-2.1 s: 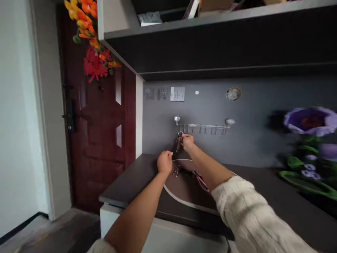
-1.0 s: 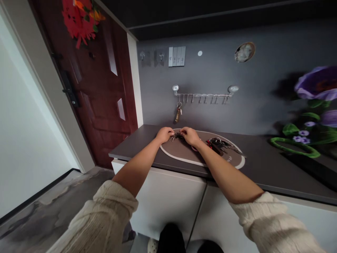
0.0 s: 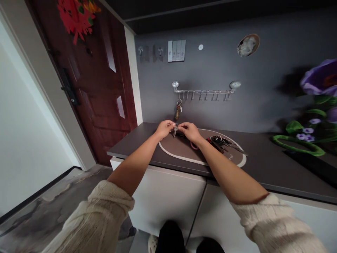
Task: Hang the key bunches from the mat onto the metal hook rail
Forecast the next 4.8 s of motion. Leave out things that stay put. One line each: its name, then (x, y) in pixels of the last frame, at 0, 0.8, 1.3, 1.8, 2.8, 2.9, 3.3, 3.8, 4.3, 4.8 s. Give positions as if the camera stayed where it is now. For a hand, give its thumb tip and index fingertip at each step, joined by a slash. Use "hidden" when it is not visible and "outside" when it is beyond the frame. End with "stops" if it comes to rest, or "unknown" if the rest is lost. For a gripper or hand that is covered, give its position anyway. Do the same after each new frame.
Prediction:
silver key bunch: (175, 131) (179, 127) (185, 113) (183, 105) stops
left hand: (176, 124)/(176, 126) (178, 122)/(178, 123) (175, 126)/(177, 128) (175, 126)/(176, 128) (173, 128)/(174, 128) (173, 129)/(175, 129) (175, 131)/(175, 132) (177, 133)/(175, 135) (178, 129)/(177, 131) (178, 125)/(178, 127)
right hand: (179, 128)/(178, 128) (183, 123)/(183, 125) (189, 107)/(190, 107) (185, 100)/(185, 99) (189, 110)/(189, 108) (188, 112)/(188, 111) (187, 126)/(186, 125) (184, 132)/(183, 131) (183, 131)/(182, 132) (182, 127)/(181, 128)

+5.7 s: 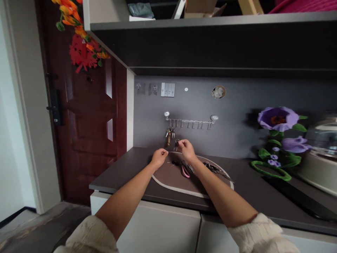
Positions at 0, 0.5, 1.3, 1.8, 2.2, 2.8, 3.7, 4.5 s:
black-headed key bunch: (177, 144) (177, 131) stops
black-headed key bunch: (176, 163) (176, 163) (176, 163) (176, 163) (176, 163) (176, 163) (173, 158) (176, 156)
left hand: (168, 151)/(169, 154) (168, 152)/(168, 155) (168, 152)/(168, 155) (168, 153)/(168, 155) (169, 156)/(169, 156) (173, 161)/(175, 161) (172, 155)/(173, 156) (175, 154)/(175, 155)
right hand: (180, 142)/(179, 144) (179, 128)/(179, 127) unknown

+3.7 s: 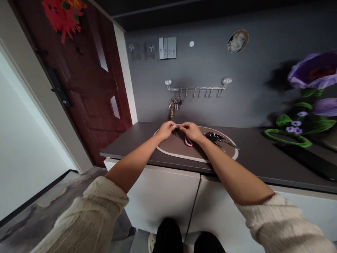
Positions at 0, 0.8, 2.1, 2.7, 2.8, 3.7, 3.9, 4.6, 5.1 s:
black-headed key bunch: (176, 129) (179, 127) (188, 101) stops
key bunch with pink loop: (188, 141) (188, 141) (188, 141) (188, 141) (188, 141) (188, 141) (188, 141) (185, 134) (181, 130)
left hand: (176, 126)/(177, 127) (178, 125)/(179, 126) (177, 128)/(179, 130) (177, 129)/(178, 130) (177, 129)/(178, 131) (187, 131)/(184, 132) (187, 133)/(185, 135) (181, 124)/(182, 125) (181, 118)/(181, 119)
right hand: (181, 128)/(180, 129) (182, 124)/(181, 125) (189, 98)/(189, 97) (189, 101)/(189, 101) (189, 102)/(189, 101) (192, 121)/(191, 119) (191, 125)/(190, 123) (189, 127)/(187, 126) (186, 123)/(185, 122)

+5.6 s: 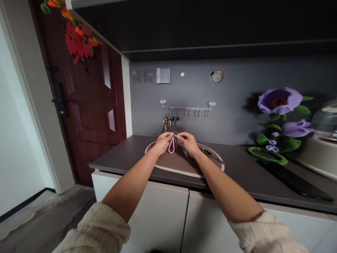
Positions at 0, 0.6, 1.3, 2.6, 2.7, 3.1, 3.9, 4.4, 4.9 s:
key bunch with pink loop: (172, 144) (177, 139) (183, 121) (184, 125) stops
small silver key bunch: (185, 151) (185, 151) (185, 151) (185, 151) (185, 151) (185, 151) (182, 149) (181, 143) (181, 142)
left hand: (175, 133)/(174, 134) (176, 127)/(176, 129) (178, 137)/(178, 141) (179, 139)/(179, 141) (179, 140)/(179, 141) (182, 147)/(185, 145) (181, 145)/(182, 147) (181, 139)/(180, 140) (181, 137)/(180, 138)
right hand: (177, 136)/(177, 137) (183, 130)/(183, 132) (188, 116)/(188, 116) (185, 125)/(186, 123) (185, 125)/(186, 123) (189, 140)/(187, 137) (189, 145)/(185, 143) (186, 144)/(184, 142) (183, 140)/(183, 141)

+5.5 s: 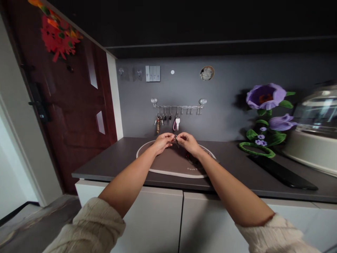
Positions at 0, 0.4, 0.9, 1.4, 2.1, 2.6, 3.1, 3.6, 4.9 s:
small silver key bunch: (175, 141) (177, 139) (183, 129) (184, 119) stops
left hand: (175, 136)/(174, 136) (175, 135)/(176, 135) (176, 138)/(176, 142) (176, 139)/(177, 142) (176, 139)/(176, 142) (175, 139)/(176, 142) (180, 142)/(181, 141) (186, 150)/(186, 151) (182, 147)/(183, 149)
right hand: (177, 137)/(178, 139) (179, 136)/(181, 137) (185, 126)/(186, 126) (186, 115)/(186, 114) (184, 117)/(184, 116) (186, 120)/(186, 119) (190, 129)/(189, 129) (193, 144)/(191, 143) (192, 145)/(191, 145)

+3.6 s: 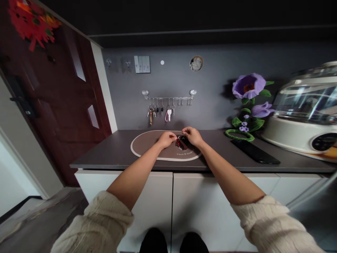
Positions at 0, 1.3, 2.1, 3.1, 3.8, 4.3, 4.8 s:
key bunch with red strap: (179, 143) (176, 141) (173, 134) (172, 129) (174, 127) (178, 124) (179, 112)
left hand: (177, 138)/(178, 139) (174, 136)/(175, 138) (171, 127)/(171, 128) (170, 124)/(167, 123) (170, 124)/(168, 124) (177, 126)/(176, 126) (173, 127)/(173, 129)
right hand: (183, 133)/(182, 132) (183, 133)/(182, 133) (182, 133)/(181, 132) (176, 134)/(175, 135) (180, 126)/(179, 128) (179, 115)/(179, 118) (181, 104)/(180, 106)

